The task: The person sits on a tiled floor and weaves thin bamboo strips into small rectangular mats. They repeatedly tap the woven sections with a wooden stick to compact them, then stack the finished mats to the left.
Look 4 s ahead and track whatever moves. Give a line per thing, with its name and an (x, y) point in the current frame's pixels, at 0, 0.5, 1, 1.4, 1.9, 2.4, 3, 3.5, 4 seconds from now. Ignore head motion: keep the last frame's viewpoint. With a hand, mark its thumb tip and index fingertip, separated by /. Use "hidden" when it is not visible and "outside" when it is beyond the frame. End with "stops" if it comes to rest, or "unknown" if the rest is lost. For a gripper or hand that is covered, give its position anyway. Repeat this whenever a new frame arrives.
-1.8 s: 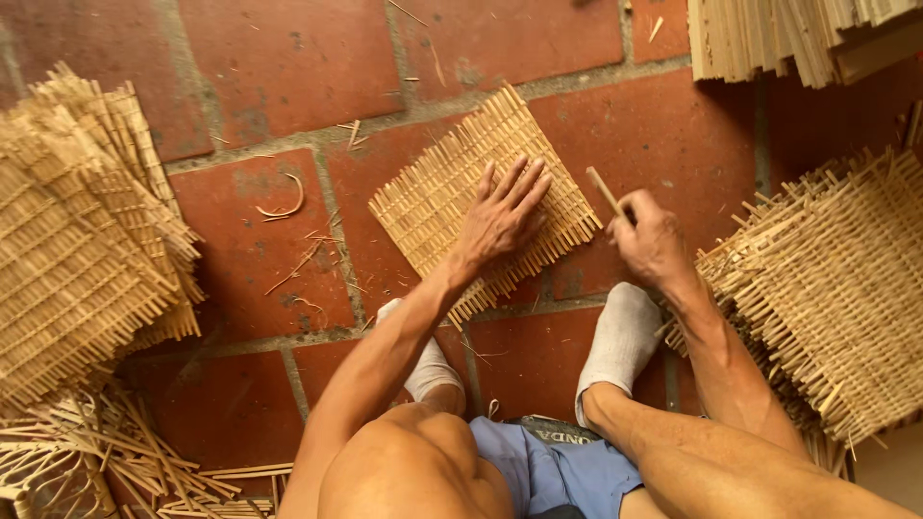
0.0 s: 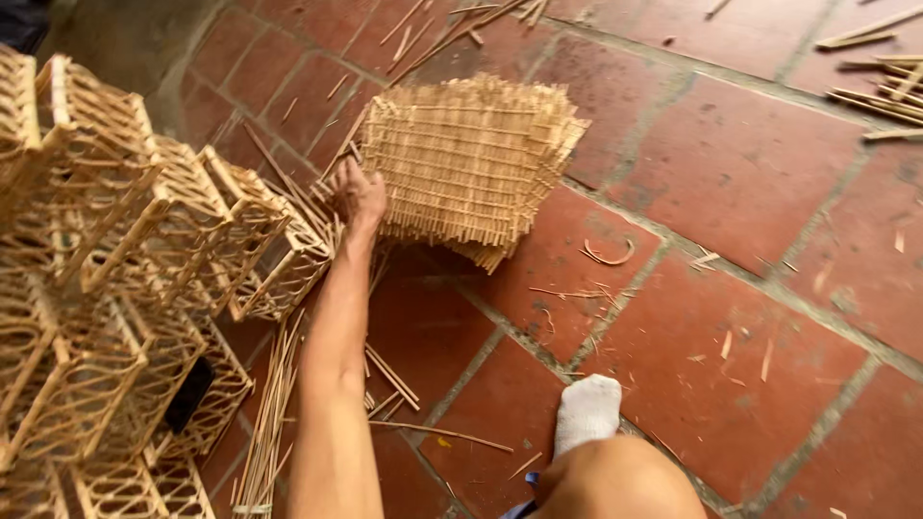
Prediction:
woven bamboo mat: (454, 166) (452, 173) (448, 160) (463, 151) (740, 358) (737, 430) (719, 431) stops
left hand: (374, 160)/(358, 144) (382, 174)/(383, 172) (368, 150)/(350, 124) (440, 142)/(442, 132) (640, 320)/(647, 308) (690, 408)/(674, 372) outside outside outside

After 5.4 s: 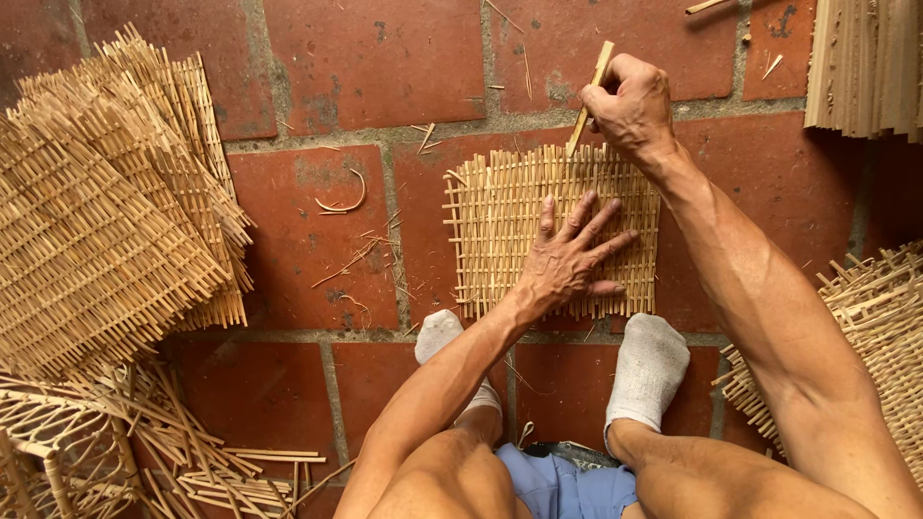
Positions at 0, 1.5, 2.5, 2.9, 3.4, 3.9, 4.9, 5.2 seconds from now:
flat wooden stick: (590, 98) (520, 110) (499, 117) (480, 109) (540, 73) (626, 101) (660, 99) (707, 147)
left hand: (623, 296)/(635, 231) (586, 275)/(582, 212) (585, 272)/(582, 210) (583, 273)/(583, 211) (587, 274)/(582, 210) (621, 284)/(625, 217) (622, 283)/(627, 216) (617, 266)/(624, 211)
right hand: (583, 60)/(589, 80) (511, 81)/(520, 95) (487, 90)/(499, 104) (468, 77)/(479, 94) (532, 47)/(538, 63) (623, 66)/(629, 82) (658, 64)/(663, 80) (704, 137)/(699, 150)

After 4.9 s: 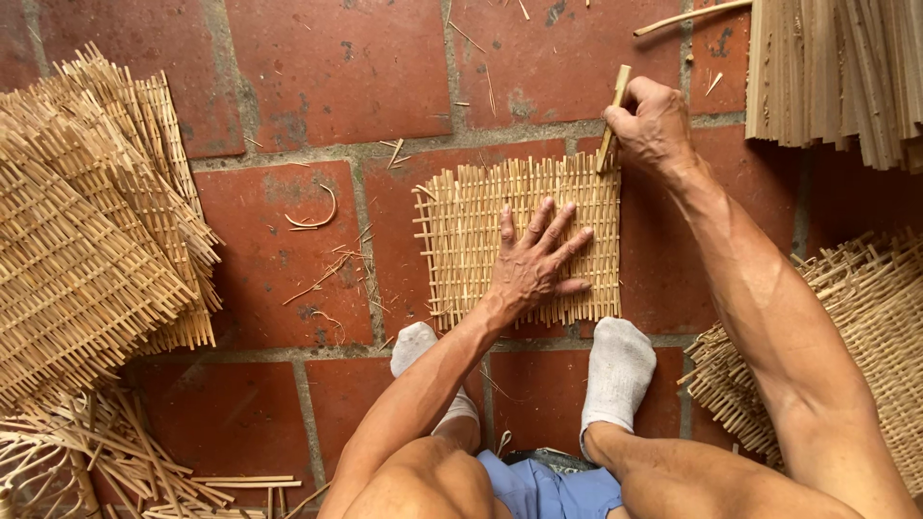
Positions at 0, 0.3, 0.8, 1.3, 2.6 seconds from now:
flat wooden stick: (613, 118) (657, 162) (564, 126) (553, 127) (614, 275)
woven bamboo mat: (521, 242) (523, 236) (523, 239) (524, 244) (510, 194)
left hand: (590, 292)/(591, 227) (584, 275)/(588, 223) (582, 275)/(584, 223) (584, 280)/(587, 228) (581, 217)/(592, 177)
right hand: (609, 87)/(615, 101) (654, 153)/(650, 164) (567, 106)/(568, 118) (554, 98)/(557, 109) (614, 276)/(624, 293)

